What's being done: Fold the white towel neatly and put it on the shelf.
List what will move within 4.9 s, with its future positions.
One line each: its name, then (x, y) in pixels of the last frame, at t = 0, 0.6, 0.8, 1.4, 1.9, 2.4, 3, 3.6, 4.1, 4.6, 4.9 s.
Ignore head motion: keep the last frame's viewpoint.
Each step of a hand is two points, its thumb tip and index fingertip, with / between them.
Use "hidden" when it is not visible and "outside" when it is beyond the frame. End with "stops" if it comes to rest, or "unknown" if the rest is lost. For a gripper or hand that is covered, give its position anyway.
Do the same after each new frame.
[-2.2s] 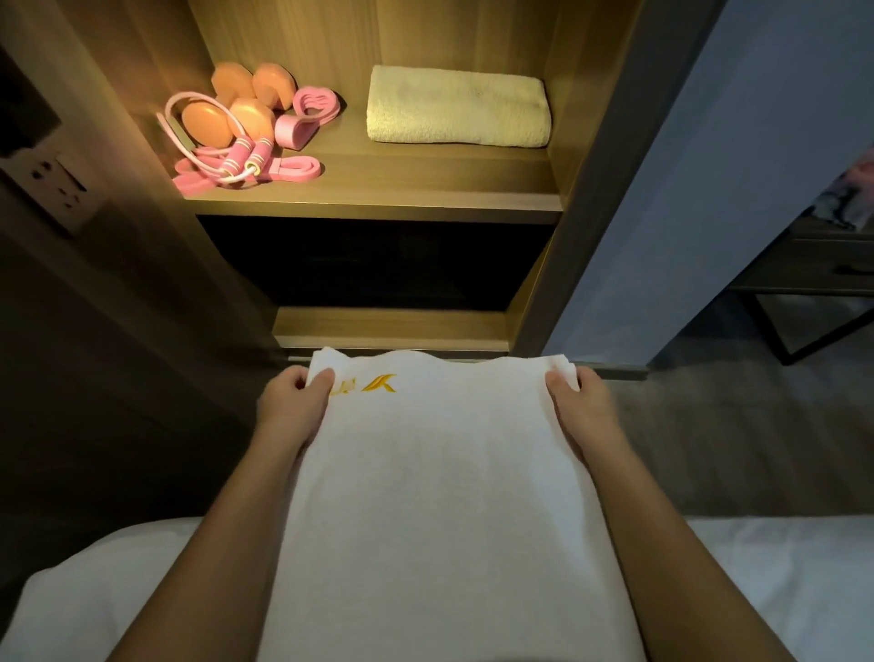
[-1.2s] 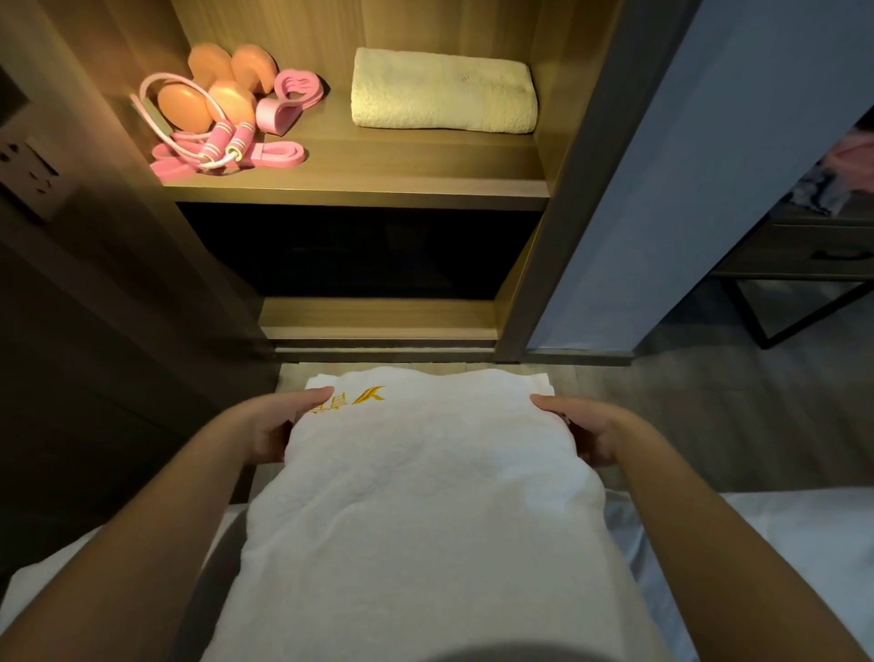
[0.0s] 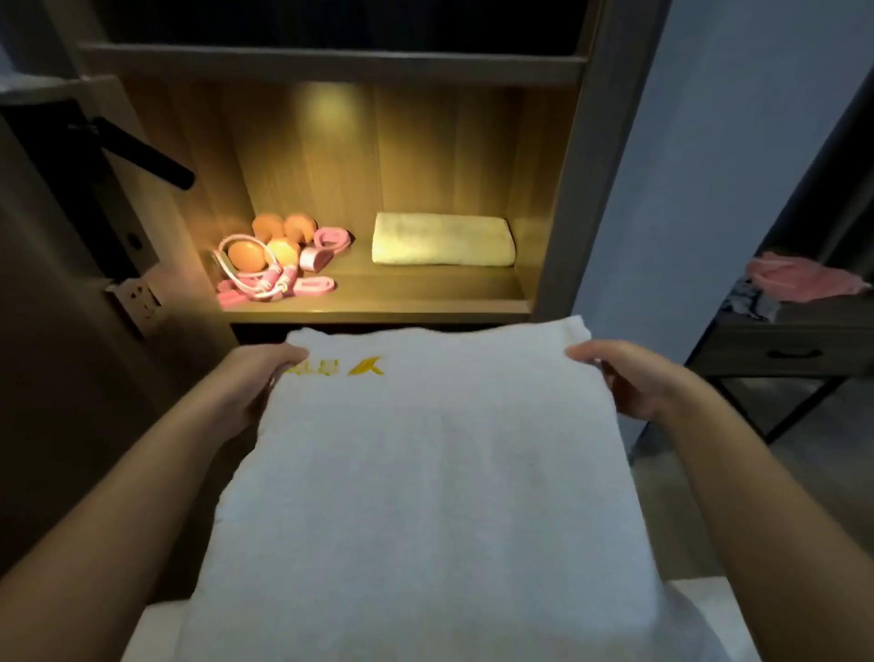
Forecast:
white towel with gold logo: (437, 485) (440, 553) (442, 548) (435, 538) (435, 530) (432, 541) (430, 541) (431, 561) (437, 584) stops
left hand: (308, 358)/(315, 371) (347, 440)/(320, 453) (346, 445)/(325, 461) (329, 481)/(319, 497) (330, 522)/(317, 540) (307, 556)/(298, 569) (296, 601)/(305, 601) (287, 654)/outside (303, 590)/(302, 622) (331, 504)/(324, 528) (322, 521)/(317, 549)
right hand: (563, 359)/(565, 372) (515, 437)/(533, 449) (516, 438)/(536, 449) (534, 472)/(542, 491) (533, 508)/(544, 531) (558, 532)/(569, 556) (579, 578)/(564, 589) (594, 618)/(576, 636) (575, 563)/(579, 590) (525, 489)/(535, 510) (544, 508)/(557, 532)

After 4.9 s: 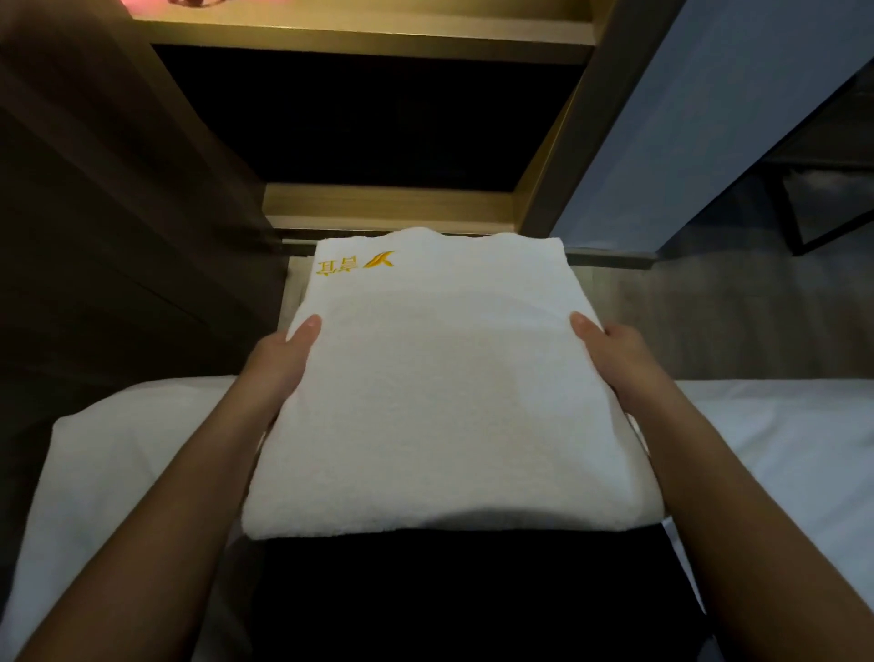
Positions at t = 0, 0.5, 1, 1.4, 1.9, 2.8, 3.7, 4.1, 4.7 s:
left hand: (316, 314)/(316, 340) (341, 248)/(329, 281) (348, 244)/(353, 283) (351, 216)/(338, 239) (331, 244)/(316, 266) (330, 265)/(327, 300) (436, 267)/(422, 239) (398, 258)/(375, 238) (408, 303)/(388, 262)
right hand: (572, 311)/(578, 335) (540, 252)/(557, 275) (535, 256)/(541, 284) (538, 239)/(554, 251) (553, 251)/(562, 277) (571, 270)/(571, 301) (464, 269)/(477, 243) (479, 267)/(503, 244) (461, 306)/(479, 265)

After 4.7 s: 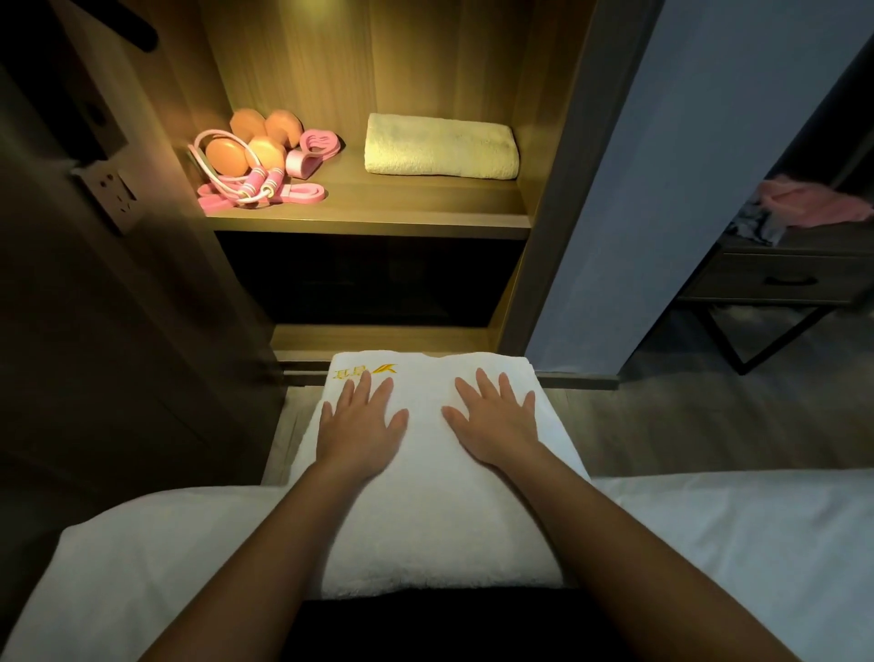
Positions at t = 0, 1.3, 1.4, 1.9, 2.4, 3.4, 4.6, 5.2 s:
white towel with gold logo: (434, 467) (437, 469) (437, 471) (439, 465) (435, 459) (435, 474) (439, 494) (441, 493)
left hand: (401, 405)/(385, 373) (360, 480)/(346, 426) (369, 481)/(352, 425) (417, 563)/(431, 483) (347, 570)/(384, 503) (288, 508)/(302, 498) (319, 434)/(315, 468) (341, 372)/(330, 394)
right hand: (445, 406)/(459, 375) (514, 474)/(529, 425) (517, 484)/(526, 428) (469, 568)/(438, 487) (508, 532)/(473, 476) (581, 503)/(550, 496) (554, 428)/(550, 456) (523, 375)/(533, 388)

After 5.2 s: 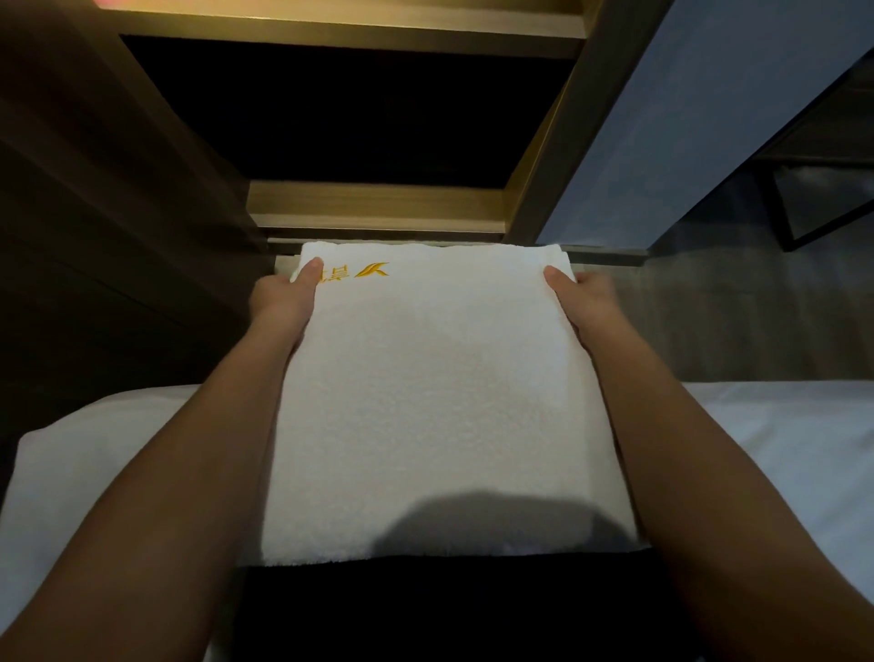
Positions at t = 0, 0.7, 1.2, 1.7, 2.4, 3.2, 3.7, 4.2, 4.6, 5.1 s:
white towel with gold logo: (442, 399) (438, 394) (440, 398) (440, 448) (445, 518) (440, 428) (434, 461) (434, 397) (437, 327) (438, 327)
left hand: (319, 257)/(309, 284) (415, 313)/(397, 264) (343, 398)/(332, 329) (343, 600)/(363, 475) (207, 596)/(265, 506) (250, 484)/(242, 433) (262, 457)/(306, 418) (255, 421)/(278, 395) (271, 288)/(276, 313) (285, 294)/(246, 276)
right hand: (550, 265)/(559, 279) (460, 314)/(478, 264) (557, 396)/(556, 333) (554, 565)/(537, 449) (645, 545)/(613, 501) (596, 485)/(582, 421) (594, 513)/(567, 438) (606, 399)/(592, 382) (602, 304)/(589, 323) (582, 314)/(610, 297)

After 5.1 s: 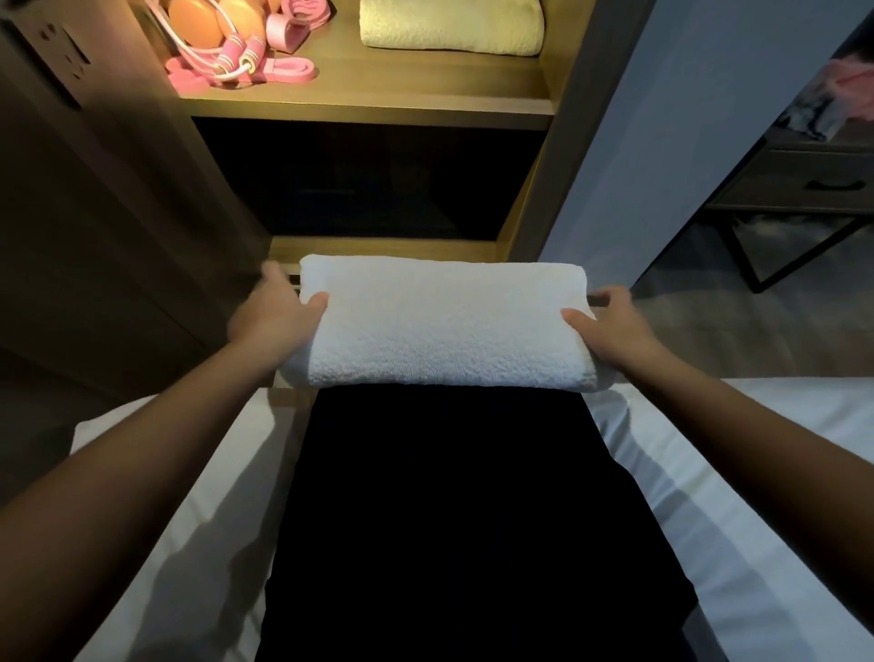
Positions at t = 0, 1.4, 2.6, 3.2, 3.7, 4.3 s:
white towel with gold logo: (445, 322) (449, 310) (443, 340) (445, 343) (449, 345) (443, 331)
left hand: (321, 293)/(288, 281) (440, 286)/(433, 268) (430, 258)/(418, 281) (410, 271)/(393, 275) (353, 274)/(317, 295) (341, 292)/(337, 325)
right hand: (564, 309)/(588, 299) (471, 282)/(469, 273) (450, 266)/(461, 293) (461, 274)/(467, 277) (537, 277)/(546, 303) (550, 251)/(566, 243)

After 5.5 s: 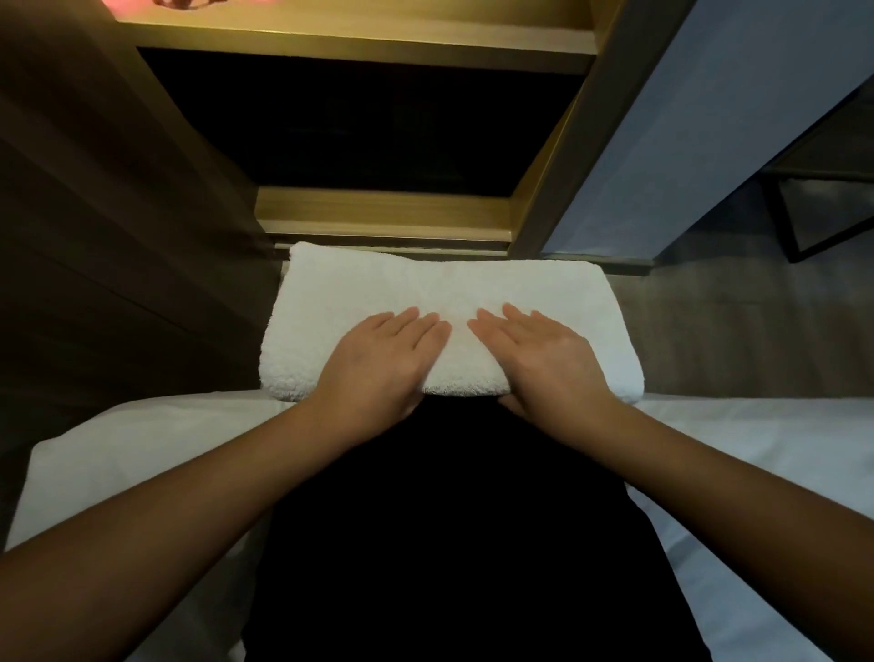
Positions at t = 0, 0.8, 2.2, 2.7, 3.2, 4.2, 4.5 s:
white towel with gold logo: (451, 325) (445, 323) (444, 320) (455, 322) (452, 317) (443, 358) (446, 388)
left hand: (422, 391)/(434, 326) (460, 371)/(466, 329) (368, 372)/(359, 318) (312, 384)/(324, 315) (406, 373)/(407, 321) (326, 420)/(317, 358) (302, 417)/(310, 365)
right hand: (486, 390)/(471, 318) (524, 389)/(529, 314) (470, 375)/(455, 324) (463, 381)/(453, 322) (493, 374)/(492, 325) (558, 413)/(572, 364) (596, 384)/(585, 361)

